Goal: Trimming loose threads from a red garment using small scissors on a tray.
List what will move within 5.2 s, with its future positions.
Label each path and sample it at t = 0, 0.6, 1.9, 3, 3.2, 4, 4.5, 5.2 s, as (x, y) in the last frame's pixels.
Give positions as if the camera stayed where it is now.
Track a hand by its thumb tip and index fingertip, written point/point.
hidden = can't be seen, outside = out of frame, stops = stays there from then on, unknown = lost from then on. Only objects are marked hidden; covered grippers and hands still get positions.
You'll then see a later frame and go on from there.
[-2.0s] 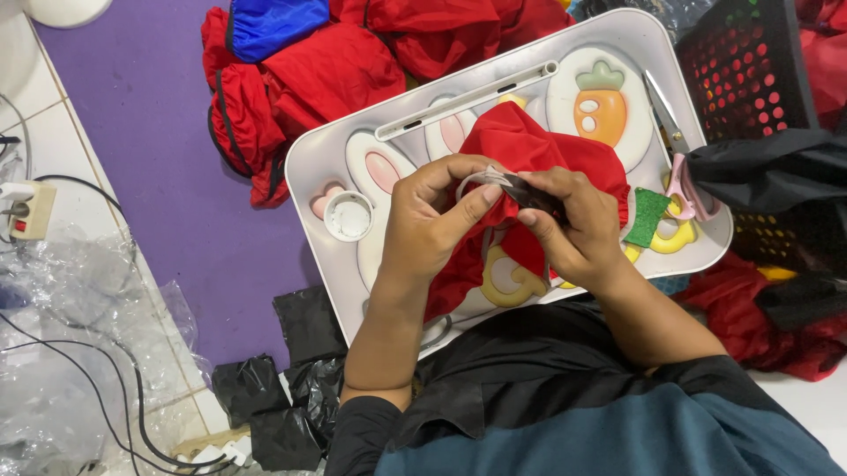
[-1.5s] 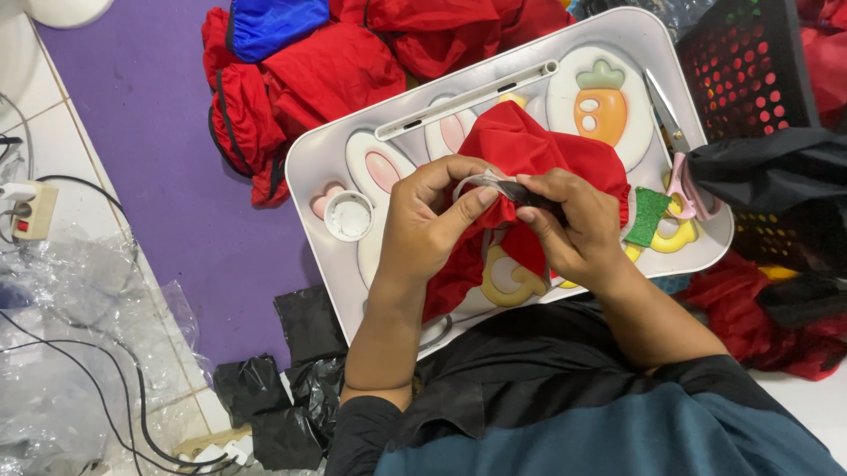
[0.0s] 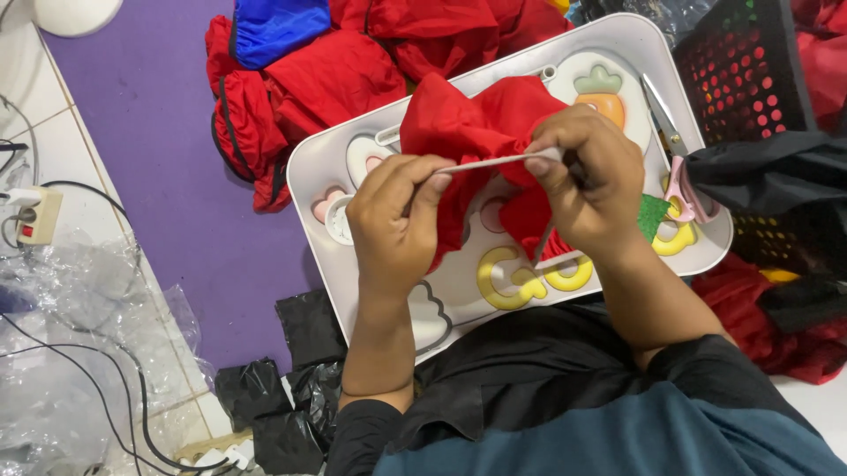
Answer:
red garment with grey trim: (487, 156) (475, 194) (499, 165) (479, 175) (493, 175) (515, 157) (508, 157) (499, 169)
small black thread snips: (574, 167) (592, 135) (559, 234) (623, 128) (588, 152) (545, 236) (563, 224) (580, 156)
left hand: (450, 168)/(461, 167) (394, 183)/(400, 215) (442, 174)/(455, 176) (405, 185)/(411, 198) (410, 185)/(421, 199) (453, 185)/(453, 198) (428, 184)/(430, 202) (397, 191)/(405, 213)
right hand: (526, 153)/(525, 153) (545, 152)/(535, 162) (542, 160)/(539, 174) (570, 129)/(566, 130) (539, 144)/(528, 153) (530, 176)/(535, 182) (542, 165)/(547, 169) (528, 161)/(514, 157)

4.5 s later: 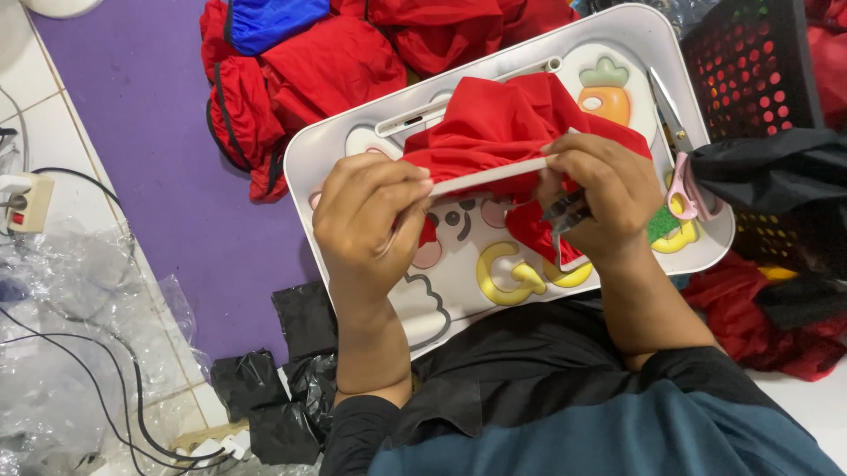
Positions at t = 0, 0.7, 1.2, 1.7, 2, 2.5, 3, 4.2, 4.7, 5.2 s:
red garment with grey trim: (510, 145) (500, 158) (485, 156) (505, 159) (511, 155) (497, 170) (495, 177) (495, 175) (501, 163) (487, 187)
small black thread snips: (564, 214) (582, 147) (602, 164) (552, 182) (522, 215) (579, 185) (596, 146) (601, 146) (549, 207) (616, 145)
left hand: (429, 172)/(430, 189) (397, 178)/(405, 201) (317, 185)/(337, 194) (426, 198)/(430, 195) (474, 207)/(486, 201) (438, 178)/(435, 178) (397, 171)/(416, 197) (435, 179)/(432, 167) (482, 211)/(475, 180) (423, 174)/(416, 205)
right hand: (544, 155)/(549, 159) (530, 151)/(515, 147) (576, 144)/(551, 133) (532, 166)/(508, 148) (471, 225)/(473, 190) (540, 143)/(541, 151) (557, 139)/(558, 148) (562, 131)/(560, 125) (520, 180)/(525, 172) (581, 134)/(578, 158)

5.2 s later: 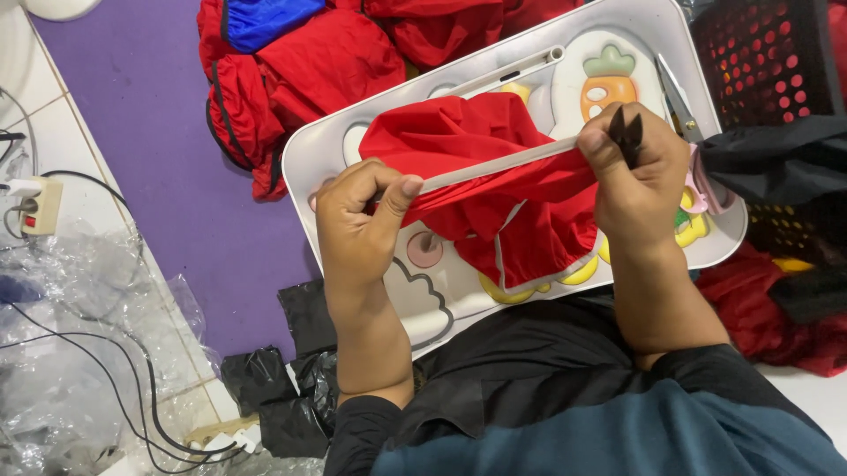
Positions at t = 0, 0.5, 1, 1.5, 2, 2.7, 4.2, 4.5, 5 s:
red garment with grey trim: (490, 182) (489, 183) (484, 183) (479, 191) (470, 195) (480, 182) (482, 201) (477, 200) (483, 195)
small black thread snips: (625, 136) (624, 142) (576, 178) (616, 200) (583, 201) (574, 228) (608, 163) (551, 201) (590, 187)
left hand: (424, 171)/(418, 202) (433, 179)/(444, 199) (413, 159)/(422, 175) (367, 194)/(367, 202) (390, 180)/(411, 204) (463, 192)/(458, 222) (479, 194)/(438, 196) (451, 165)/(429, 199) (427, 177)/(436, 190)
right hand: (588, 126)/(585, 150) (585, 132)/(581, 152) (566, 130)/(569, 144) (612, 137)/(613, 164) (535, 182)/(555, 157) (572, 165)/(571, 180) (570, 136)/(560, 141) (536, 149)/(541, 157) (573, 146)/(582, 158)

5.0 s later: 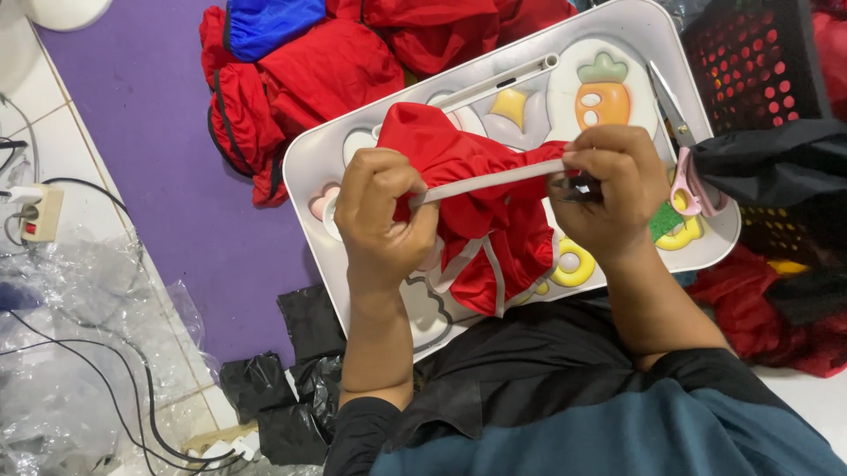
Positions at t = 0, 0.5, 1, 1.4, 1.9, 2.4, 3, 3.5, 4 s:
red garment with grey trim: (474, 198) (473, 194) (473, 191) (465, 195) (463, 196) (460, 172) (462, 161) (463, 167) (469, 187)
small black thread snips: (578, 189) (528, 222) (607, 169) (620, 169) (588, 178) (527, 212) (571, 192) (590, 195) (634, 131)
left hand: (419, 181)/(427, 194) (429, 181)/(446, 199) (418, 166)/(436, 187) (404, 178)/(417, 191) (447, 182)/(461, 180) (471, 180)/(491, 182) (400, 173)/(414, 185) (409, 185)/(401, 178) (417, 188)/(420, 198)
right hand: (560, 150)/(569, 161) (515, 179)/(523, 178) (561, 142)/(557, 142) (569, 142)/(581, 148) (545, 152)/(542, 149) (505, 173)/(508, 173) (558, 139)/(558, 146) (579, 150)/(581, 147) (601, 142)/(601, 138)

